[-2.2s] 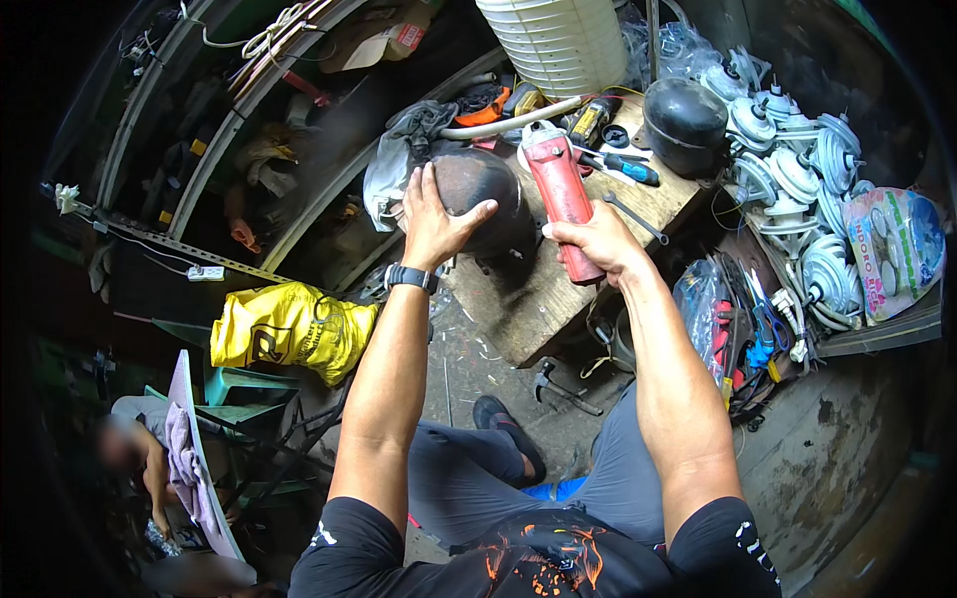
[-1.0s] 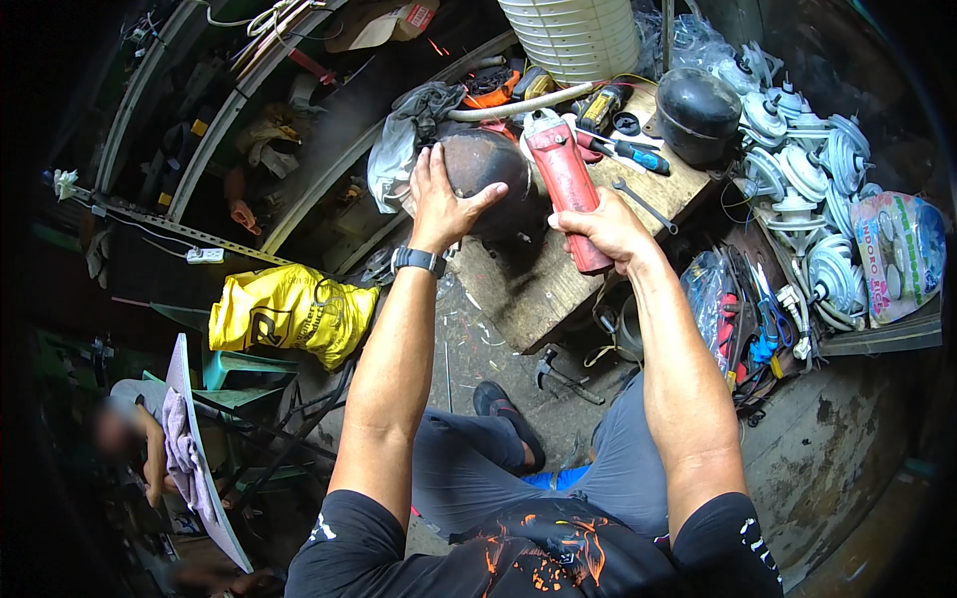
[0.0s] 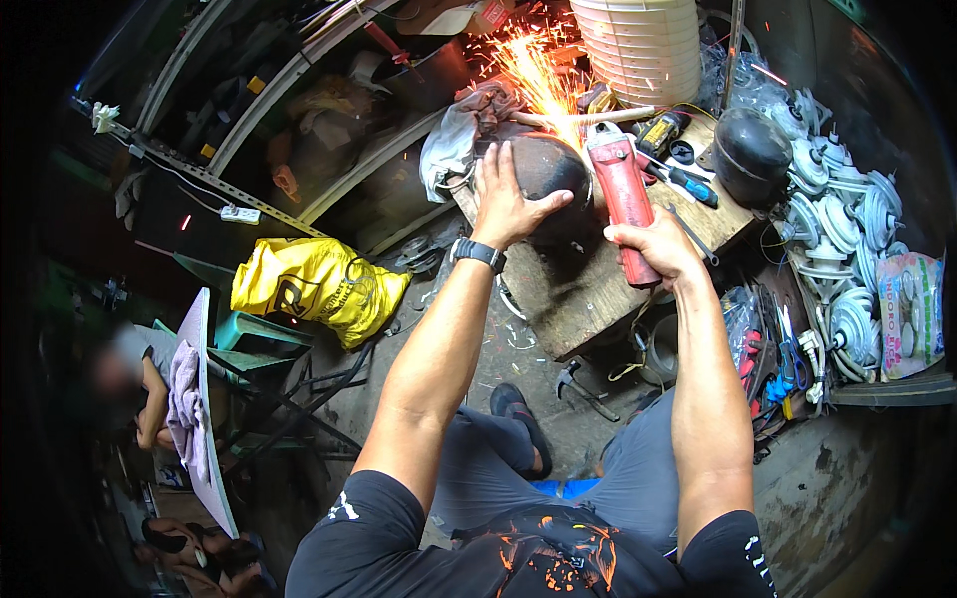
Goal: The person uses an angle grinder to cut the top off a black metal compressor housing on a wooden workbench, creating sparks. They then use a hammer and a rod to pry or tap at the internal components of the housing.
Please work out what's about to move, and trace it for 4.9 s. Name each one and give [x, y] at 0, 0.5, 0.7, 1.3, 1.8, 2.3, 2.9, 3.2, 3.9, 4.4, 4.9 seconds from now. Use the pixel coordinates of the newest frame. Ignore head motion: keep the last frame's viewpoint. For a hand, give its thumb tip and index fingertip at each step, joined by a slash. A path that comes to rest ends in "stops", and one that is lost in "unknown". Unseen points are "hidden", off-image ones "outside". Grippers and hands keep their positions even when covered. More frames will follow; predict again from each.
red angle grinder: [624, 197] [621, 195] [621, 195] [651, 180] [647, 192] [630, 200] [628, 203] [627, 201] [624, 199] stops
left hand: [567, 200]/[502, 143] [568, 200]/[502, 144] [571, 200]/[504, 145] [657, 186]/[663, 197] [591, 195]/[569, 183] [556, 193]/[491, 142] unknown
right hand: [609, 229]/[624, 215] [607, 230]/[618, 215] [607, 229]/[618, 216] [640, 235]/[655, 218] [634, 246]/[634, 232] [622, 253]/[628, 241] [619, 252]/[626, 241] [619, 252]/[625, 240] [616, 247]/[622, 237] [620, 249]/[622, 234] [616, 242]/[621, 230]

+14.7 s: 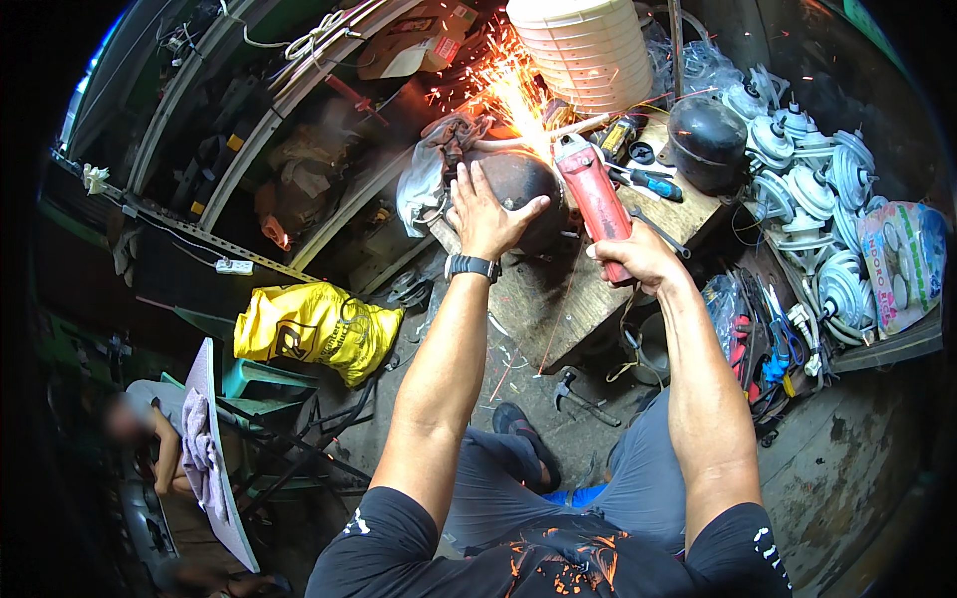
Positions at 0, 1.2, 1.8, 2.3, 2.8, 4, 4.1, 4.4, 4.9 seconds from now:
left hand: [544, 204]/[469, 162] [543, 212]/[474, 169] [543, 206]/[476, 163] [542, 206]/[477, 165] [544, 206]/[476, 165] [542, 182]/[475, 155] stops

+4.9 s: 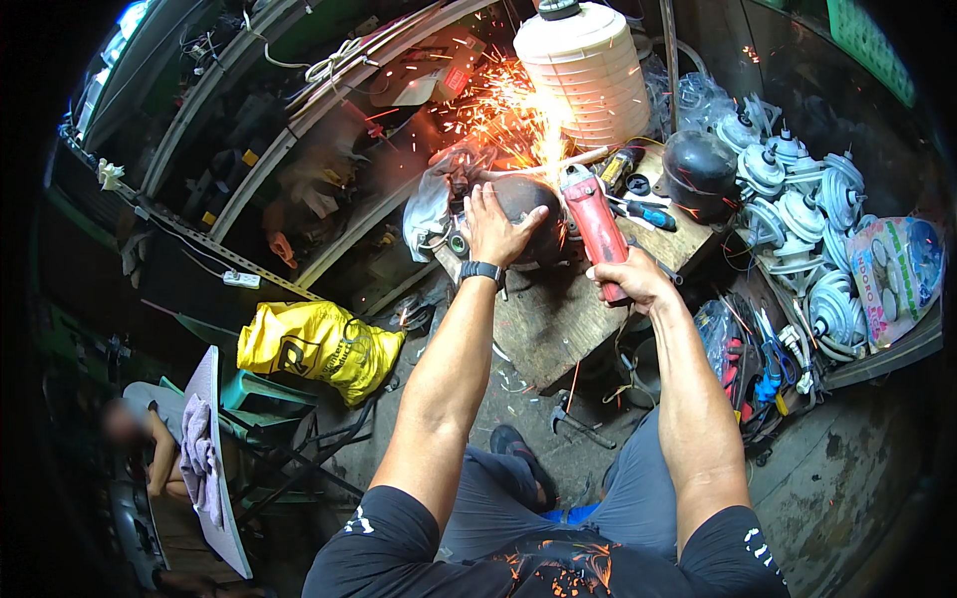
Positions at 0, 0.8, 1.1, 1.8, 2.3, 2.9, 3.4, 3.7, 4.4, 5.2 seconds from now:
red angle grinder: [597, 229] [587, 223] [605, 224] [603, 225] [609, 220] [635, 209] [605, 213] [603, 213] [596, 219] [594, 219]
left hand: [543, 212]/[483, 185] [546, 215]/[483, 185] [537, 242]/[503, 178] [547, 224]/[497, 174] [538, 221]/[486, 178] [555, 391]/[555, 382] [602, 319]/[600, 309] [563, 293]/[560, 281] [535, 215]/[490, 176] [535, 215]/[490, 178]
right hand: [590, 274]/[595, 257] [582, 264]/[586, 252] [598, 268]/[603, 255] [596, 269]/[599, 255] [608, 266]/[611, 249] [629, 257]/[631, 248] [600, 258]/[600, 255] [595, 254]/[597, 245] [586, 261]/[588, 242] [586, 263]/[590, 243]

